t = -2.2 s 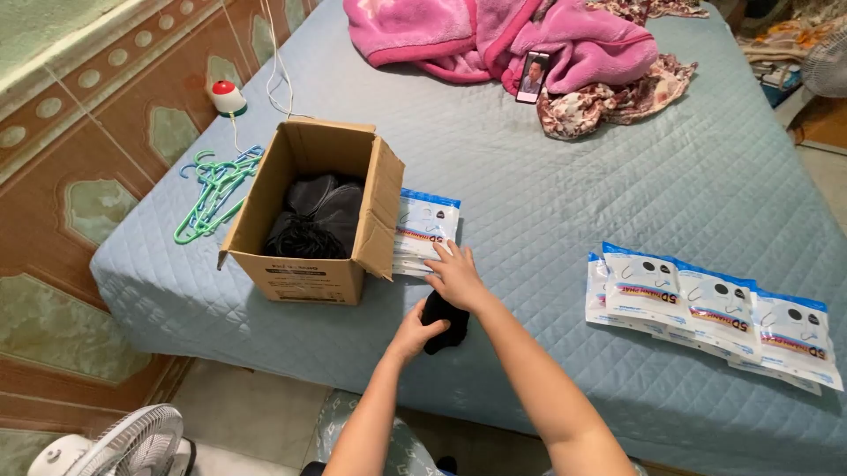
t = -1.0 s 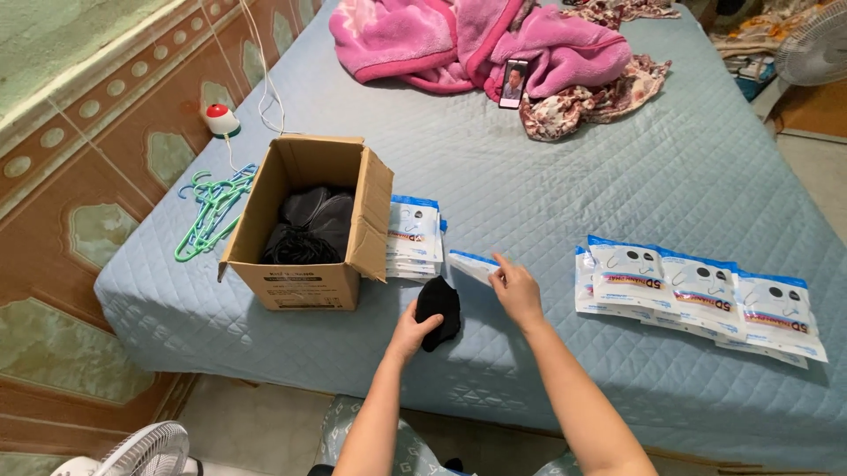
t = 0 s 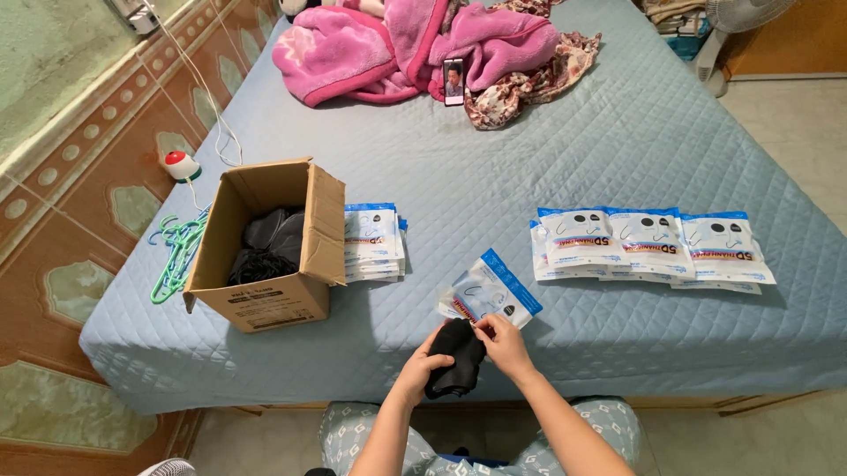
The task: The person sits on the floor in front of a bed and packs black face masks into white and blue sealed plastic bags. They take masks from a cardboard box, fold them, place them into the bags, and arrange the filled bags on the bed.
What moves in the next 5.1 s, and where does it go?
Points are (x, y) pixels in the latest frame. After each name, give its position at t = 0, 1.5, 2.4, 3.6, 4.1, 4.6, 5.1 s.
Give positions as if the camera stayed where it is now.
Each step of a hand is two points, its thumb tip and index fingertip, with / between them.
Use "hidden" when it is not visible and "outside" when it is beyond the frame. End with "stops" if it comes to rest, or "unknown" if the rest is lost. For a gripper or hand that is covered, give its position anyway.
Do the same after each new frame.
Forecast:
white and blue plastic mask bag: (488, 294) (482, 311) (481, 314) (486, 322) (497, 345) (478, 371) (478, 371)
left hand: (446, 363)/(449, 326) (462, 354)/(466, 342) (464, 347)/(465, 337) (476, 360)/(476, 352) (444, 341)/(449, 344) (440, 340)/(447, 345) (433, 337)/(442, 355)
right hand: (477, 331)/(479, 330) (478, 346)/(473, 327) (473, 356)/(475, 354) (518, 350)/(511, 349) (524, 348)/(517, 351) (505, 356)/(506, 367) (505, 354)/(504, 361)

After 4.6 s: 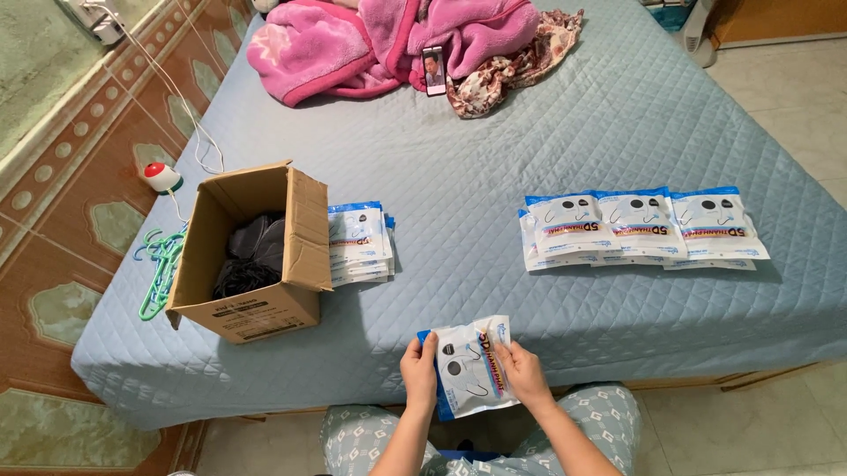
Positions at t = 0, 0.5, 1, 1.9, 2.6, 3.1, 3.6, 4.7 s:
white and blue plastic mask bag: (470, 368) (469, 368) (484, 355) (485, 355) (590, 283) (725, 230) (713, 221) (705, 223)
left hand: (431, 337)/(438, 342) (424, 335)/(434, 352) (459, 347)/(464, 354) (455, 338)/(460, 351) (462, 323)/(443, 298) stops
right hand: (497, 350)/(499, 360) (497, 348)/(497, 355) (515, 341)/(515, 352) (518, 350)/(509, 354) (621, 308)/(614, 301) (741, 249)/(743, 241) (727, 241)/(727, 237) (528, 285)/(536, 294)

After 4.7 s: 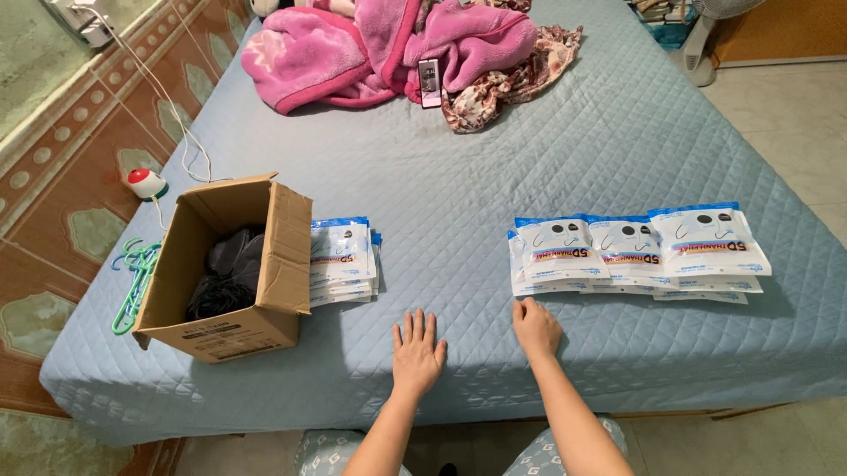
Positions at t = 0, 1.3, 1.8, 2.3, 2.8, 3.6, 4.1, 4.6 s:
thick stack of black masks: (220, 296) (220, 296) (220, 296) (220, 296) (220, 296) (242, 287) (238, 286) (215, 260)
left hand: (445, 341)/(429, 314) (449, 339)/(432, 311) (447, 346)/(433, 318) (251, 281)/(270, 252) (242, 302)/(248, 270) (276, 292)/(258, 280) (265, 283)/(248, 279) (220, 255)/(202, 252)
right hand: (517, 303)/(525, 312) (485, 311)/(492, 320) (481, 310)/(487, 319) (486, 313)/(496, 326) stops

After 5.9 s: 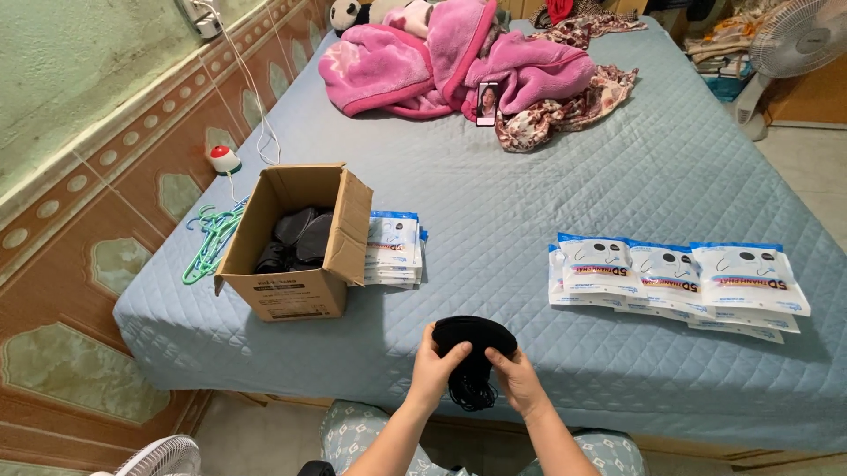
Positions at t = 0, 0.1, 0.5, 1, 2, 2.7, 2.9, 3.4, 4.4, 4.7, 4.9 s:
thick stack of black masks: (474, 352) (480, 356) (488, 362) (497, 365) (468, 350) (503, 374) (505, 369) (529, 308) (532, 308) (534, 309) (538, 313)
left hand: (465, 347)/(454, 328) (474, 366)/(463, 336) (477, 382)/(474, 361) (473, 383)/(464, 317) (451, 358)/(442, 341) (481, 414)/(492, 391) (484, 408)/(492, 387) (484, 391)/(493, 357) (505, 315)/(493, 295) (505, 315)/(499, 296) (509, 313)/(503, 308)
right hand: (489, 354)/(486, 340) (497, 351)/(493, 343) (505, 354)/(498, 348) (501, 378)/(495, 355) (506, 374)/(496, 359) (508, 370)/(491, 375) (506, 369)/(492, 375) (540, 308)/(524, 308) stops

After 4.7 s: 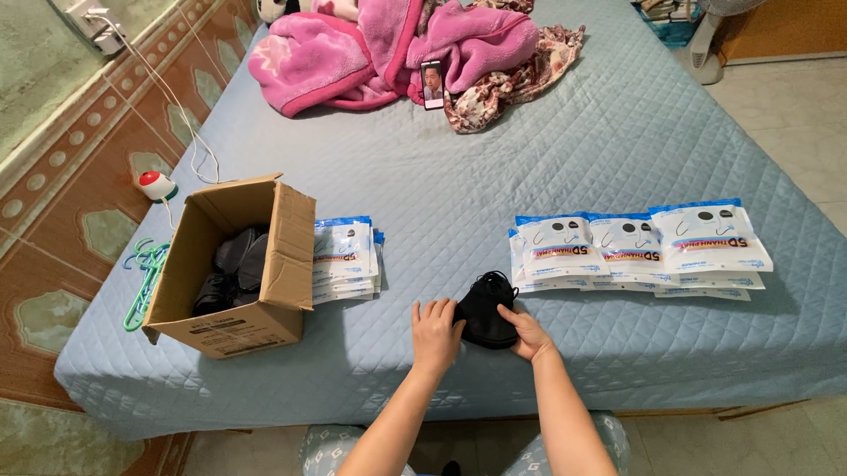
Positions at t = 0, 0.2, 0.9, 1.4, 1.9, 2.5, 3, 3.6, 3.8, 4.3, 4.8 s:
thick stack of black masks: (487, 313) (491, 319) (488, 312) (492, 312) (494, 314) (503, 311) (504, 313) (504, 317) (509, 319) (502, 312) (503, 313)
single black face mask: hidden (482, 305) (424, 310) (420, 318) (422, 321) (420, 319) (409, 323) (409, 323) (409, 323) (409, 323) hidden
single black face mask: hidden hidden hidden hidden hidden hidden hidden (492, 304) (482, 306) (417, 311) (420, 318)
left hand: (463, 319)/(455, 301) (466, 318)/(459, 314) (399, 319)/(399, 312) (398, 322)/(399, 315) (399, 324)/(400, 317) (404, 317)/(395, 308) (485, 316)/(470, 296) (469, 315)/(466, 315) (454, 312)/(454, 307) (391, 319)/(390, 309) (395, 324)/(396, 314)
right hand: (500, 306)/(489, 301) (500, 306)/(490, 299) (503, 304)/(493, 303) (509, 303)/(497, 303) (511, 302)/(498, 303) (522, 304)/(511, 299) (519, 307)/(508, 306) (517, 308)/(507, 300) stops

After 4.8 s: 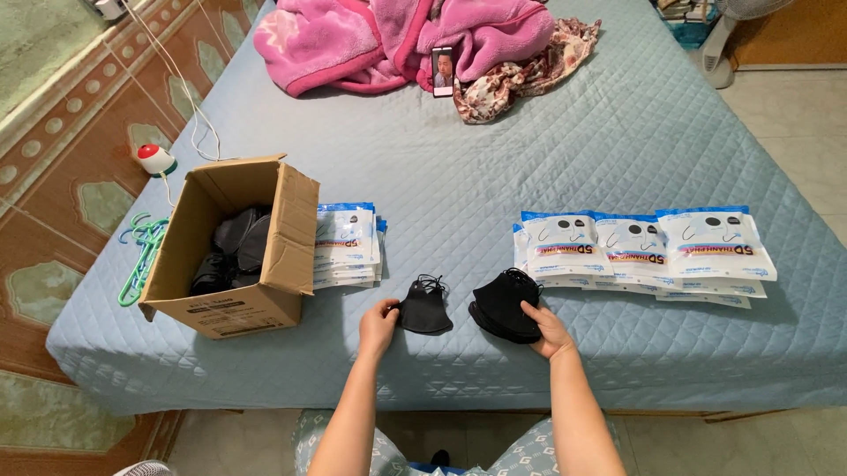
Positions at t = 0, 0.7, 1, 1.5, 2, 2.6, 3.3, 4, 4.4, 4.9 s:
left hand: (397, 313)/(398, 303) (433, 334)/(430, 307) (446, 328)/(437, 301) (449, 328)/(441, 301) (444, 331)/(443, 304) (444, 331)/(438, 308) (424, 323)/(433, 312) (431, 329)/(436, 312) (432, 329)/(437, 313) (438, 312)/(436, 297)

